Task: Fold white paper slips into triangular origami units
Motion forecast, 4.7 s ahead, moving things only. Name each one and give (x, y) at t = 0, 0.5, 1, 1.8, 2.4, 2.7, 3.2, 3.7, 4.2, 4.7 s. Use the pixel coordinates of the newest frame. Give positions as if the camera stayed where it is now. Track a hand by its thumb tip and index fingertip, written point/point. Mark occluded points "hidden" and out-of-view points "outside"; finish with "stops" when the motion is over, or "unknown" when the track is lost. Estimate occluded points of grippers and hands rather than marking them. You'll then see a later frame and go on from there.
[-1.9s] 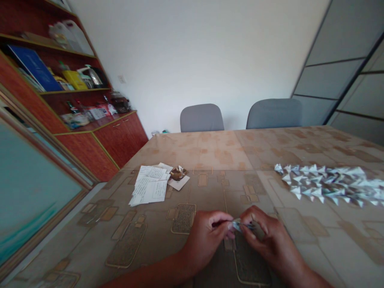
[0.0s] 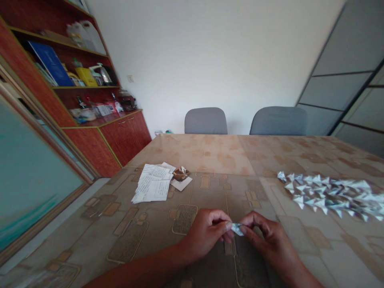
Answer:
small folded white paper slip: (236, 229) (238, 223) (238, 222) (237, 219) (237, 230) (237, 232) (238, 228) (235, 227) (238, 226) (239, 228)
left hand: (234, 222)/(233, 231) (230, 216)/(233, 220) (232, 220)/(232, 229) (240, 226)/(236, 227) (240, 223)/(234, 228) (240, 223)/(234, 229) (238, 220)/(234, 221) (236, 220)/(228, 217) (237, 225)/(231, 223) (238, 222)/(237, 222)
right hand: (241, 225)/(242, 235) (246, 221)/(249, 234) (246, 222)/(250, 235) (241, 226)/(242, 235) (242, 228)/(243, 238) (241, 229)/(244, 241) (241, 224)/(243, 238) (245, 229)/(238, 229) (239, 226)/(244, 230) (245, 229)/(237, 228)

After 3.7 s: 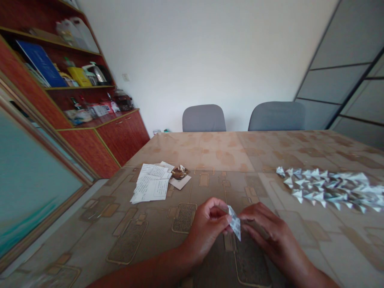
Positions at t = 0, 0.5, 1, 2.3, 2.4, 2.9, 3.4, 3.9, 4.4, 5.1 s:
left hand: (235, 217)/(228, 214) (237, 221)/(231, 220) (237, 219)/(236, 218) (240, 230)/(239, 223) (240, 230)/(238, 223) (235, 224)/(231, 224) (235, 222)/(228, 219) (237, 224)/(229, 218) (235, 220)/(227, 214) (232, 221)/(234, 218)
right hand: (244, 226)/(237, 225) (239, 222)/(243, 226) (244, 225)/(237, 225) (246, 224)/(244, 231) (245, 224)/(244, 232) (240, 224)/(243, 232) (239, 220)/(243, 226) (240, 221)/(244, 235) (237, 220)/(243, 233) (238, 221)/(241, 231)

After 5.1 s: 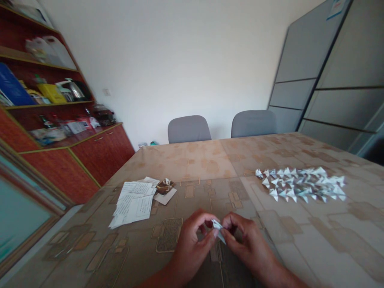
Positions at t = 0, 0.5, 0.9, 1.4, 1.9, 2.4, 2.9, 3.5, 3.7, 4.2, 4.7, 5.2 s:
small folded white paper slip: (218, 230) (219, 225) (222, 226) (226, 229) (223, 226) (220, 225) (221, 223) (220, 225) stops
left hand: (216, 230)/(218, 226) (214, 219)/(212, 224) (219, 227)/(215, 233) (221, 235)/(221, 228) (222, 236)/(222, 236) (223, 232)/(219, 236) (224, 230)/(219, 235) (223, 226)/(218, 232) (223, 226)/(218, 232) (222, 228)/(217, 233) (223, 232)/(221, 236) (220, 232)/(221, 244)
right hand: (222, 229)/(225, 239) (221, 234)/(222, 233) (222, 231)/(225, 236) (229, 228)/(227, 235) (229, 233)/(225, 238) (225, 228)/(227, 235) (224, 229)/(227, 237) (223, 227)/(227, 235) (224, 227)/(226, 234) (223, 226)/(226, 227) (223, 228)/(228, 241) (222, 233)/(224, 242)

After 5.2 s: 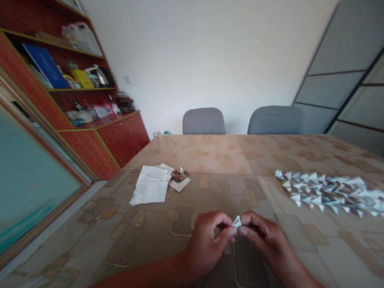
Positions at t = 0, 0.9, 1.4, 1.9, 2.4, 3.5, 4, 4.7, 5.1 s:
small folded white paper slip: (237, 222) (237, 220) (241, 225) (245, 234) (242, 231) (236, 228) stops
left hand: (236, 227)/(236, 239) (237, 222)/(236, 228) (234, 223)/(233, 226) (246, 241)/(239, 232) (240, 233)/(240, 225) (234, 229)/(237, 229) (233, 231)/(236, 231) stops
right hand: (239, 228)/(239, 237) (240, 229)/(241, 236) (244, 226)/(241, 235) (244, 234)/(241, 243) (242, 230)/(240, 237) (237, 231)/(238, 239) stops

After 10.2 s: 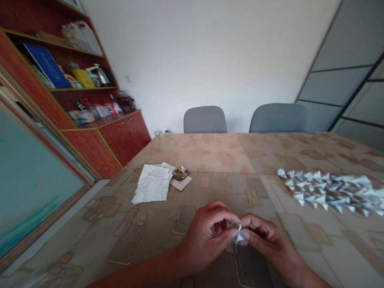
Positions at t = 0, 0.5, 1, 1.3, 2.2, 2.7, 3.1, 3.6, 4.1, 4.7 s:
small folded white paper slip: (239, 235) (239, 236) (238, 235) (237, 236) (235, 236) (236, 235) (236, 236) (235, 234) (237, 233) (238, 223)
left hand: (239, 231)/(243, 229) (237, 231)/(241, 229) (233, 233)/(241, 230) (234, 234)/(240, 231) (231, 232)/(234, 234) (239, 229)/(235, 232) (240, 231)/(237, 231) (238, 228)/(235, 230) (238, 227)/(237, 230) (237, 233)/(235, 229)
right hand: (242, 231)/(240, 240) (244, 233)/(241, 242) (242, 233)/(240, 242) (241, 232)/(241, 243) (236, 232)/(239, 245) (238, 231)/(240, 243) (238, 233)/(241, 245) (237, 231)/(239, 242) (238, 231)/(241, 241) (243, 227)/(242, 233)

